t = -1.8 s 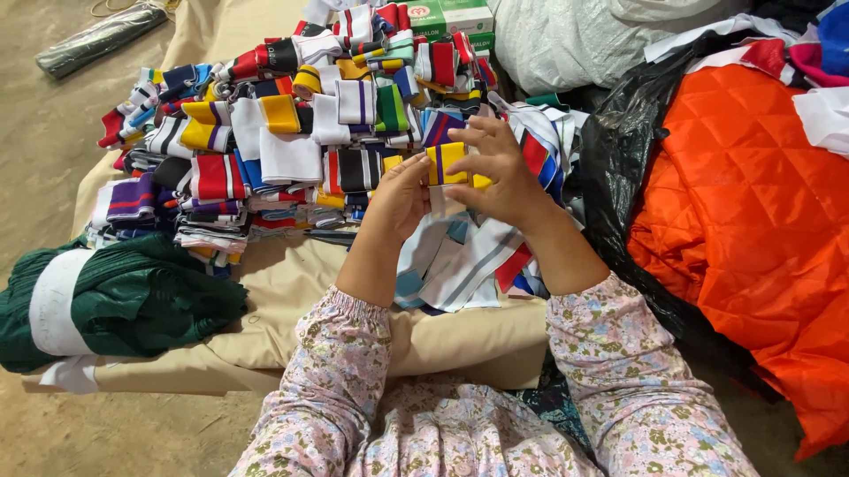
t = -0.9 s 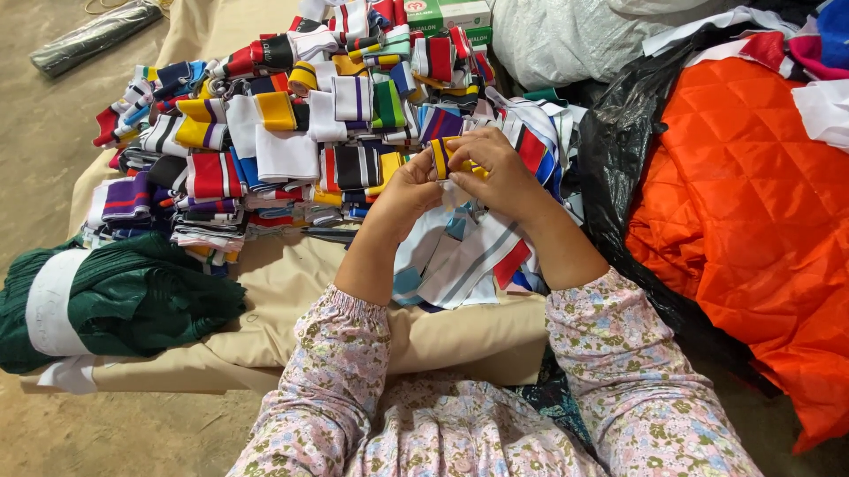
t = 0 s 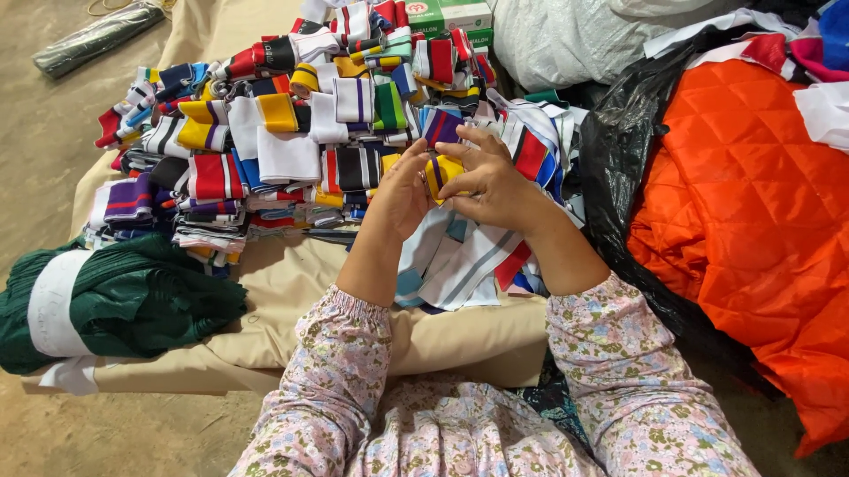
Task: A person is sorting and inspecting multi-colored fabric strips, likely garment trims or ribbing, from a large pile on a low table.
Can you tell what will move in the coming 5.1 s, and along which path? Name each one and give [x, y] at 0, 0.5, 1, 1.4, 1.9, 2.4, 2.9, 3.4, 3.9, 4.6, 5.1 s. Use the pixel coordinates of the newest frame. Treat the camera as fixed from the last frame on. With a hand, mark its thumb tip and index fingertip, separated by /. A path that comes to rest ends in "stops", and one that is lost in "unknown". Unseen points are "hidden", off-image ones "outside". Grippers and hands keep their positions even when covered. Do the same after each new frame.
yellow fabric strip with purple stripe: [443, 176] [455, 184] [492, 180] [488, 192] [467, 203] [454, 199] [459, 197] [470, 183] [457, 197] [457, 178] [471, 172]
left hand: [427, 163]/[421, 140] [446, 189]/[437, 120] [457, 238]/[479, 166] [480, 192]/[468, 138] [453, 163]/[467, 174] [423, 146]/[445, 152] [454, 162]/[461, 151] [469, 172]/[477, 187] [444, 164]/[454, 176] [446, 160]/[454, 150] [468, 177]/[476, 179]
right hand: [445, 197]/[439, 194] [490, 127]/[446, 170] [523, 114]/[517, 101] [486, 136]/[484, 123] [473, 159]/[468, 143] [454, 188]/[443, 175] [459, 163]/[454, 154] [478, 139]/[475, 132] [462, 169]/[461, 156] [462, 157]/[460, 138] [479, 141]/[477, 129]

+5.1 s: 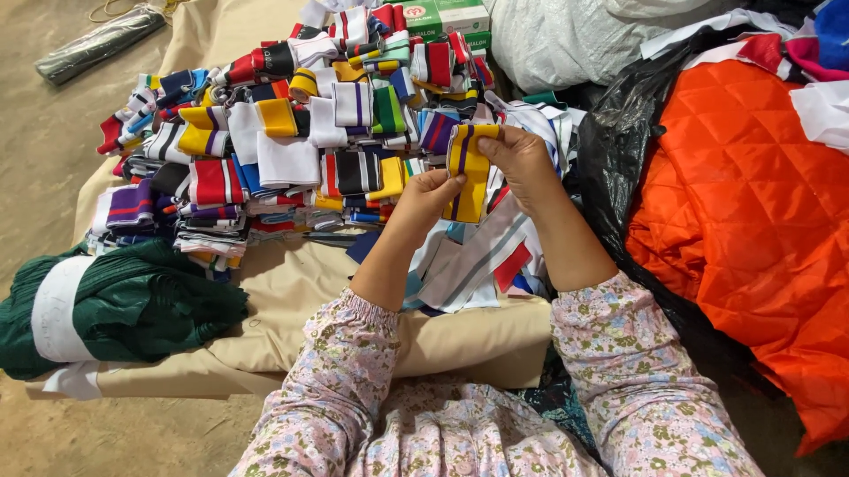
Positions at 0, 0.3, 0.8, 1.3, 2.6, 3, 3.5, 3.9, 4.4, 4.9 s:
yellow fabric strip with purple stripe: [468, 172] [469, 172] [444, 175] [443, 171] [413, 167] [408, 167] [414, 172] [416, 174] [410, 163] [410, 163]
left hand: [465, 178]/[474, 180] [476, 181]/[479, 183] [437, 158]/[444, 163] [437, 167]/[439, 147] [401, 164]/[396, 136] [395, 165]/[389, 136] [418, 164]/[406, 145] [422, 171]/[400, 159] [402, 176]/[392, 123] [414, 219]/[416, 153]
right hand: [477, 142]/[474, 130] [475, 143]/[473, 133] [458, 180]/[450, 161] [481, 174]/[451, 160] [466, 163]/[462, 146] [468, 162]/[462, 145] [495, 138]/[491, 131] [489, 173]/[492, 154] [442, 185]/[437, 161] [443, 208]/[438, 171]

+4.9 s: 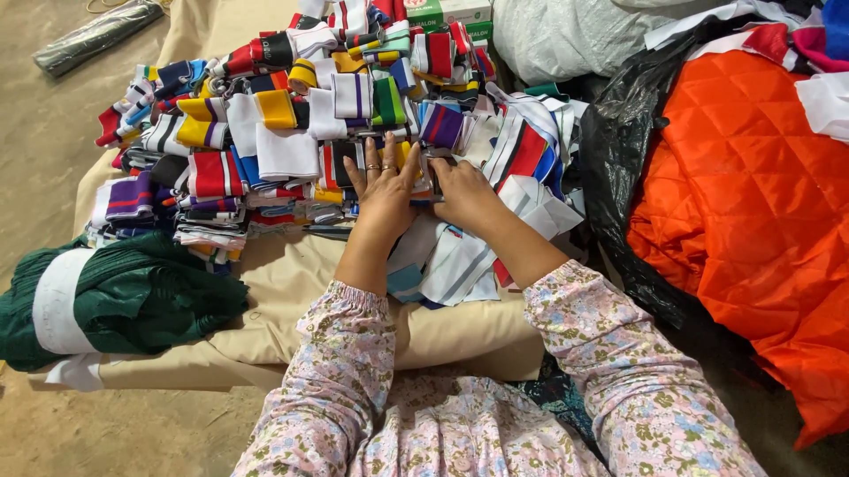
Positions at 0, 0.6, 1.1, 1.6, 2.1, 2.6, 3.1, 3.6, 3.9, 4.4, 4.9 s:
blue fabric strip with yellow stripe and pale reverse: hidden hidden hidden [542, 169] [530, 131] [447, 152] [423, 157] [462, 187] [474, 168] [447, 182] [407, 182]
left hand: [412, 212]/[413, 146] [407, 196]/[411, 139] [413, 195]/[409, 136] [415, 197]/[410, 136] [435, 194]/[416, 132] [447, 154]/[475, 166] [390, 137]/[409, 135] [461, 189]/[471, 183] [439, 162]/[459, 153] [418, 155]/[422, 143] [375, 137]/[379, 133]
right hand: [441, 201]/[436, 163] [440, 189]/[438, 158] [480, 156]/[485, 141] [551, 135]/[556, 137] [551, 101]/[547, 119] [436, 173]/[444, 175] [460, 193]/[460, 194] [472, 144]/[454, 168] [504, 117]/[493, 127] [506, 131]/[519, 149] [450, 220]/[448, 205]

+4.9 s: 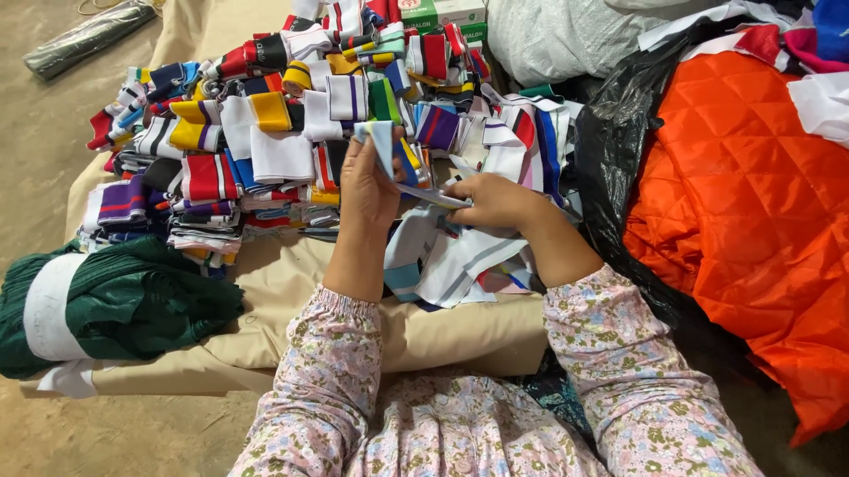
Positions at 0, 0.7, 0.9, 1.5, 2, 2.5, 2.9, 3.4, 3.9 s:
blue fabric strip with yellow stripe and pale reverse: [405, 179] [435, 151] [397, 139] [466, 234] [459, 224] [441, 202] [471, 183] [467, 191] [471, 185]
left hand: [372, 133]/[376, 130] [406, 146]/[416, 142] [322, 134]/[338, 136] [460, 184]/[477, 174] [459, 178]/[463, 157] [415, 156]/[421, 155] [474, 195]/[466, 150] [479, 181]/[482, 179] [473, 194]/[481, 198]
right hand: [448, 217]/[446, 202] [480, 181]/[479, 185] [481, 186]/[476, 183] [473, 157]/[444, 149] [453, 179]/[455, 176] [467, 185]/[471, 177] [483, 147]/[488, 132] [470, 142]/[468, 146] [469, 137]/[472, 133]

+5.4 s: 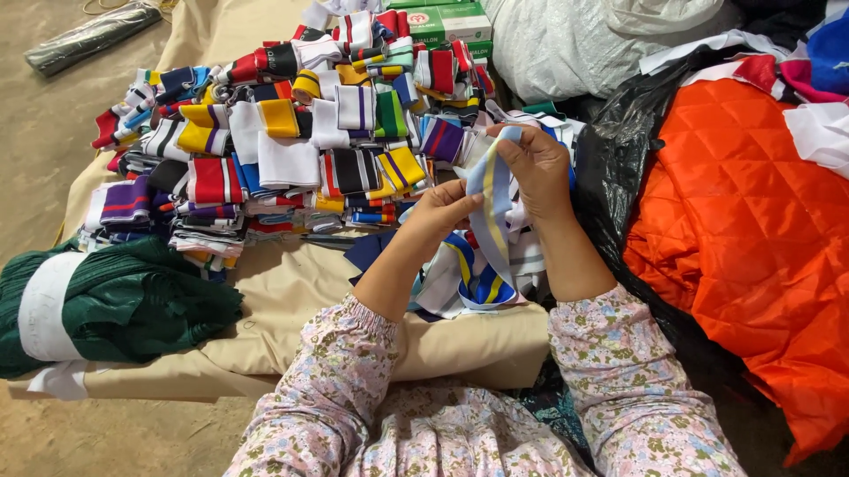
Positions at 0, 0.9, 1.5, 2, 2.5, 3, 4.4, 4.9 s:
blue fabric strip with yellow stripe and pale reverse: [490, 212] [480, 228] [458, 221] [455, 214] [476, 212] [487, 202] [498, 187] [493, 163]
left hand: [483, 197]/[486, 193] [460, 172]/[471, 178] [422, 155]/[439, 165] [444, 165]/[448, 162] [470, 186]/[462, 152] [489, 202]/[496, 199] [484, 210]/[495, 205] [418, 160]/[437, 141]
right hand: [494, 142]/[496, 146] [462, 176]/[468, 166] [461, 183]/[455, 176] [471, 170]/[457, 160] [473, 158]/[473, 151] [485, 142]/[487, 141] [512, 126]/[508, 120] [526, 127]/[526, 129]

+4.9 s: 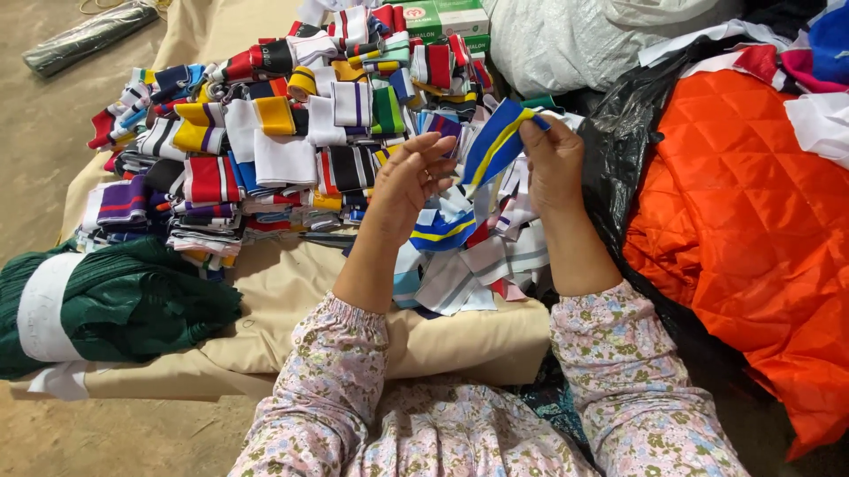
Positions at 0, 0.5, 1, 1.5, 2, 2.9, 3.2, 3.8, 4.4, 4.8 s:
blue fabric strip with yellow stripe and pale reverse: [491, 159] [477, 179] [497, 165] [483, 190] [465, 200] [460, 205] [456, 206] [465, 178] [468, 198] [485, 196]
left hand: [414, 157]/[433, 138] [488, 209]/[491, 196] [465, 211]/[473, 191] [464, 213]/[477, 196] [467, 237]/[482, 226] [465, 239]/[479, 238] [464, 237]/[477, 238] [449, 171]/[451, 159] [459, 193]/[468, 179] [470, 217]/[475, 212]
right hand: [524, 122]/[524, 124] [493, 141]/[483, 143] [556, 106]/[551, 107] [488, 144]/[487, 133] [475, 213]/[462, 194] [466, 194]/[462, 188] [463, 203]/[459, 196] [490, 139]/[486, 148] [471, 151]/[470, 166] [493, 129]/[489, 141]

